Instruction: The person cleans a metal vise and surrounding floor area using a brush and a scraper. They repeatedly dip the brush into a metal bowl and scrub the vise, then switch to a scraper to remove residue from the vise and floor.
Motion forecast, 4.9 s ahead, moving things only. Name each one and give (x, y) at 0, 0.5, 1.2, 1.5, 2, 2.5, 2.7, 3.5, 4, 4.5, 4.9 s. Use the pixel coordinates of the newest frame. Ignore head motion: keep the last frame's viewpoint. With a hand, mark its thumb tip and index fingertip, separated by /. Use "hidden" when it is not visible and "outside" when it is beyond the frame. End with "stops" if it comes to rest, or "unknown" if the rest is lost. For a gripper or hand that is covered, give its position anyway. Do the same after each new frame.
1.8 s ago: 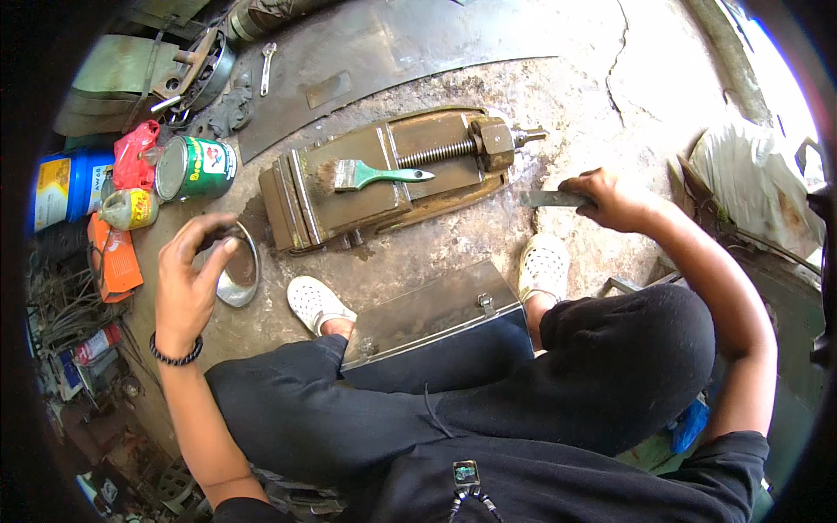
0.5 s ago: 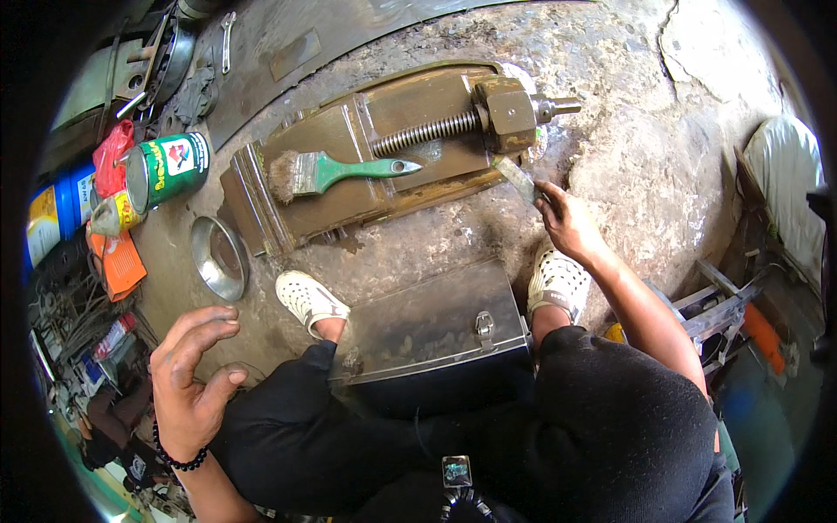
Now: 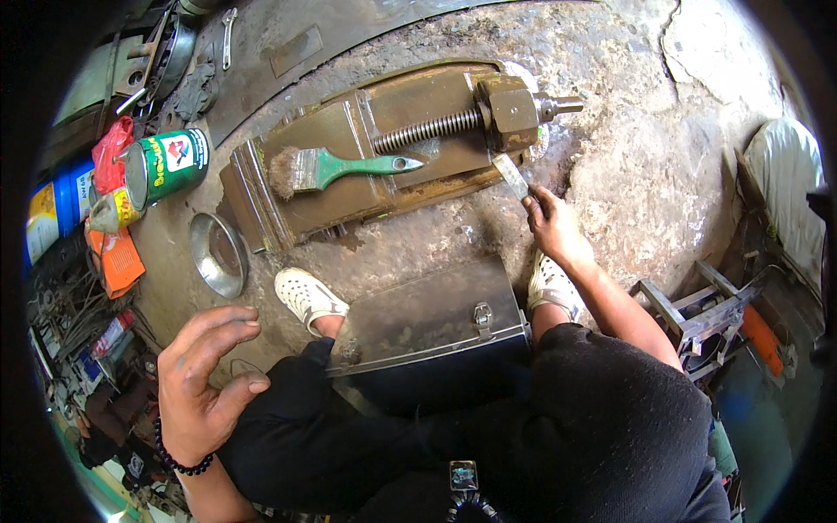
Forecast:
flat metal scraper: (518, 184) (519, 185) (533, 202) (530, 168) (525, 166) (528, 166) (528, 164) (525, 169) (513, 171) stops
left hand: (264, 383)/(247, 326) (255, 389)/(233, 329) (269, 415)/(239, 344) (277, 408)/(247, 334) (278, 397)/(251, 323) (283, 405)/(254, 328) (283, 403)/(255, 328) (282, 390)/(254, 310) (278, 327)/(272, 259) (262, 347)/(238, 279) (256, 350)/(234, 282)
right hand: (527, 199)/(530, 190) (528, 203)/(531, 195) (541, 209)/(548, 214) (539, 172)/(554, 177) (531, 167)/(547, 169) (533, 164)/(553, 169) (535, 164)/(554, 168) (530, 168)/(550, 172) (519, 171)/(542, 177) (527, 174)/(552, 185) (521, 173)/(544, 185)

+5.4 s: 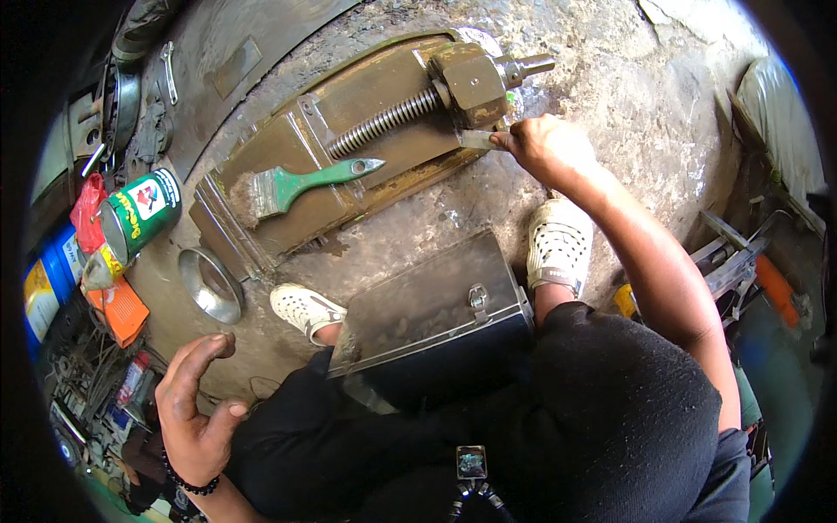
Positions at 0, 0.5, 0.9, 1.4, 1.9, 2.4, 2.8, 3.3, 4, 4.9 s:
flat metal scraper: (489, 141) (517, 145) (515, 139) (488, 160) (506, 145) (494, 151) (508, 169) (442, 196) (394, 206) (390, 211)
left hand: (255, 408)/(220, 340) (279, 424)/(238, 367) unknown
right hand: (497, 139)/(526, 150) (531, 144)/(540, 144) (516, 138)/(535, 141) (516, 145)/(524, 147) (501, 145)/(529, 135) (499, 146)/(521, 133) (521, 171)/(526, 170) (472, 200)/(451, 187) (416, 203)/(410, 198) (410, 214)/(410, 207)

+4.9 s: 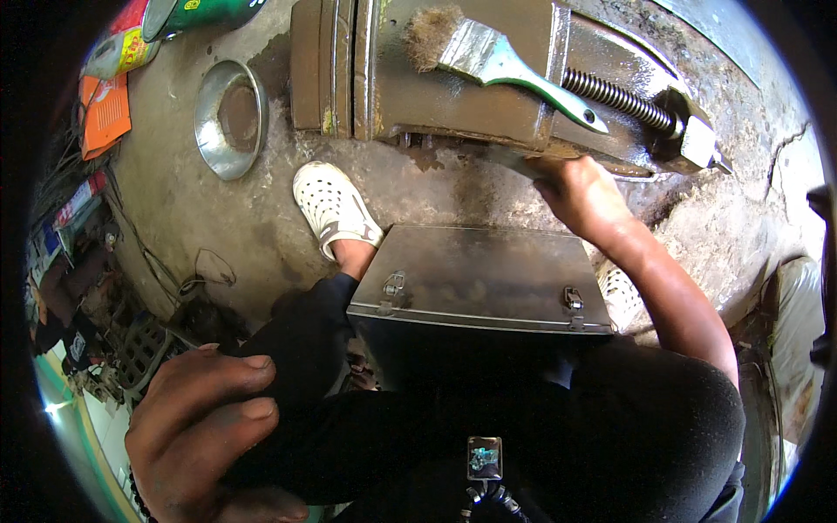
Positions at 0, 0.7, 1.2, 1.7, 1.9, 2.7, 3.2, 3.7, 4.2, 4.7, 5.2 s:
flat metal scraper: (523, 165) (530, 164) (525, 165) (588, 208) (660, 226) (668, 183) (665, 175) (662, 172) (661, 174) (659, 175) (665, 172)
left hand: outside/(251, 388) outside/(254, 402) outside/(278, 412) (348, 472)/(274, 351) (369, 435)/(313, 308) (394, 291)/(407, 187) (404, 337)/(418, 225) (412, 339)/(429, 230) (400, 338)/(424, 223) (447, 321)/(464, 219) (439, 313)/(457, 210)
right hand: (545, 183)/(544, 175) (545, 183)/(544, 172) (537, 181)/(528, 169) (598, 239)/(593, 205) (653, 247)/(661, 224) (658, 211)/(667, 192) (655, 201)/(663, 185) (654, 197)/(661, 182) (660, 191)/(663, 175) (656, 199)/(661, 185) (665, 194)/(668, 182)

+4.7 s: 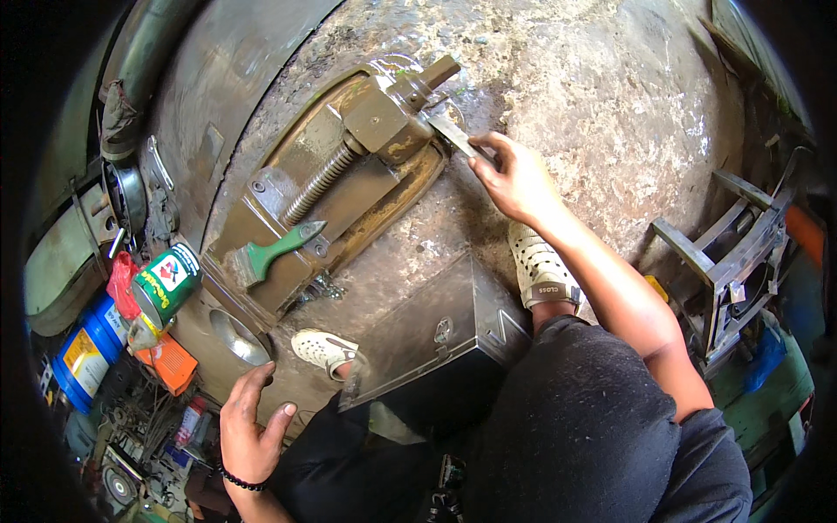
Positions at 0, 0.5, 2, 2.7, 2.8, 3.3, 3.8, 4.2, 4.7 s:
flat metal scraper: (458, 139) (457, 130) (487, 158) (484, 156) (489, 158) (481, 150) (491, 160) (488, 159) (482, 153)
right hand: (475, 159)/(476, 138) (475, 147)/(477, 128) (508, 181)/(497, 157) (509, 187)/(500, 164) (510, 183)/(500, 159) (507, 179)/(497, 155) (514, 189)/(501, 166) (509, 186)/(496, 165) (508, 186)/(496, 163)

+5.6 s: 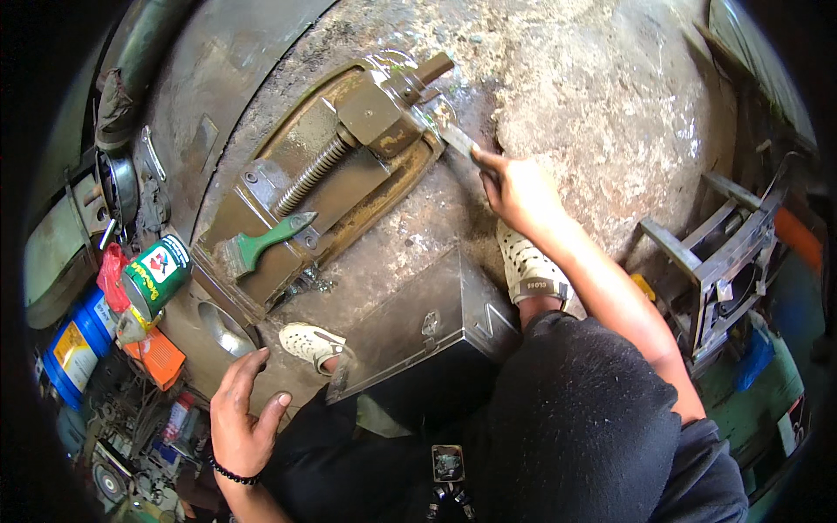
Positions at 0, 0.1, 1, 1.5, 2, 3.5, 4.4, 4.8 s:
flat metal scraper: (467, 146) (466, 145) (463, 132) (469, 140) (482, 126) (450, 132) stops
left hand: (285, 400)/(263, 355) (286, 403)/(265, 357) (286, 404)/(268, 357) (294, 406)/(273, 357) (283, 404)/(265, 357) (287, 402)/(273, 356) (306, 397)/(291, 351) (296, 401)/(281, 355)
right hand: (484, 171)/(475, 150) (484, 174)/(475, 152) (484, 167)/(476, 147) (487, 170)/(477, 148) (515, 146)/(493, 126) (474, 165)/(461, 142) (458, 165)/(447, 140) (458, 161)/(447, 137)

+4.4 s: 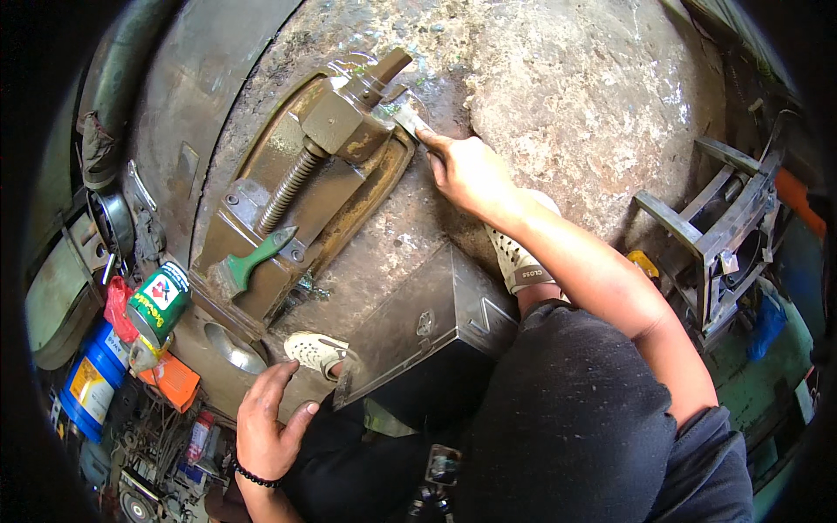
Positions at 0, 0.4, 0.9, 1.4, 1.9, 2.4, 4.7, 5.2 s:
flat metal scraper: (417, 127) (420, 128) (413, 124) (406, 121) (413, 127) (398, 121) (400, 110) (403, 112)
right hand: (435, 159)/(422, 135) (435, 155)/(421, 132) (426, 154)/(416, 134) (419, 136)/(411, 121) (431, 146)/(423, 129) (415, 138)/(410, 125) (437, 128)/(414, 110) (440, 136)/(419, 113)

